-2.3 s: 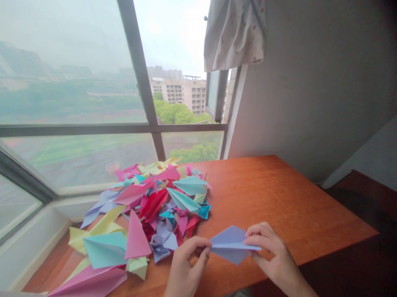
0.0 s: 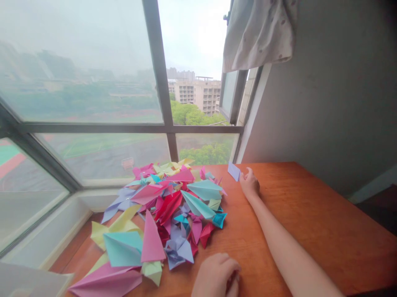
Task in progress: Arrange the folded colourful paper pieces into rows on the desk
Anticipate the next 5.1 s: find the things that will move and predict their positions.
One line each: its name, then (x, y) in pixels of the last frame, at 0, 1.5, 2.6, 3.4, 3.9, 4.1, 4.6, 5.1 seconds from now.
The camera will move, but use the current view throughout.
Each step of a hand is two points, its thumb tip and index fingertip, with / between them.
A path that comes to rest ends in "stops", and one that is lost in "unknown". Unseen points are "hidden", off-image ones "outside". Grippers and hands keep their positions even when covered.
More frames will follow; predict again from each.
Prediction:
light blue paper plane: (205, 190) (224, 189) (232, 207) (251, 178) (248, 172) stops
left hand: (228, 282)/(239, 278) (199, 196)/(196, 187) (211, 209)/(217, 209) (216, 215)/(224, 213) (221, 218)/(230, 217) stops
right hand: (243, 175)/(247, 169) (235, 187)/(232, 190) (239, 208)/(236, 207) (256, 184)/(255, 181) (250, 175)/(251, 175) (250, 174)/(252, 172) (251, 176)/(252, 177) (252, 172)/(254, 170)

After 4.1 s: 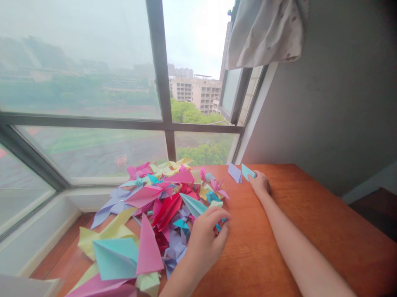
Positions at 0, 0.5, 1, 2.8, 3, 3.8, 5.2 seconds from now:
light blue paper plane: (116, 258) (116, 258) (116, 258) hidden (150, 234) (221, 206) (261, 173)
right hand: (251, 176)/(252, 173) (251, 178)/(252, 178) (253, 174)/(254, 172) (234, 189)/(229, 189) (234, 187)/(230, 188) (236, 203)/(230, 194) (266, 179)/(265, 179)

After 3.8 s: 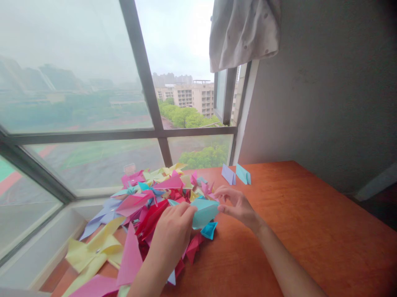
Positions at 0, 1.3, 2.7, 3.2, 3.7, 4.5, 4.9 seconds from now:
light blue paper plane: (204, 212) (257, 173) stops
pink paper plane: (96, 288) (96, 288) (96, 288) (136, 249) (165, 220) (208, 203) (209, 202)
left hand: (194, 215)/(198, 216) (217, 256)/(225, 256) unknown
right hand: (219, 208)/(215, 199) (262, 180)/(262, 180) (247, 186)/(245, 189) (246, 186)/(244, 190) (243, 185)/(243, 189) (228, 202)/(224, 191) (211, 212)/(208, 209)

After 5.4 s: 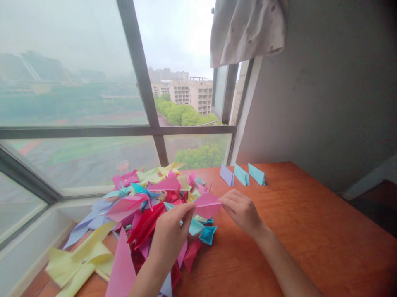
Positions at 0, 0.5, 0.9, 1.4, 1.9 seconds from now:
pink paper plane: (207, 205) (208, 204) (210, 201) (274, 159) (271, 171)
left hand: (191, 211)/(196, 208) (190, 211)/(195, 207) (190, 210)/(194, 202) (211, 230)/(219, 222) (218, 242)/(229, 241)
right hand: (223, 204)/(217, 204) (222, 204)/(219, 201) (225, 202)/(224, 199) (281, 171)/(281, 172) (276, 179)/(276, 181)

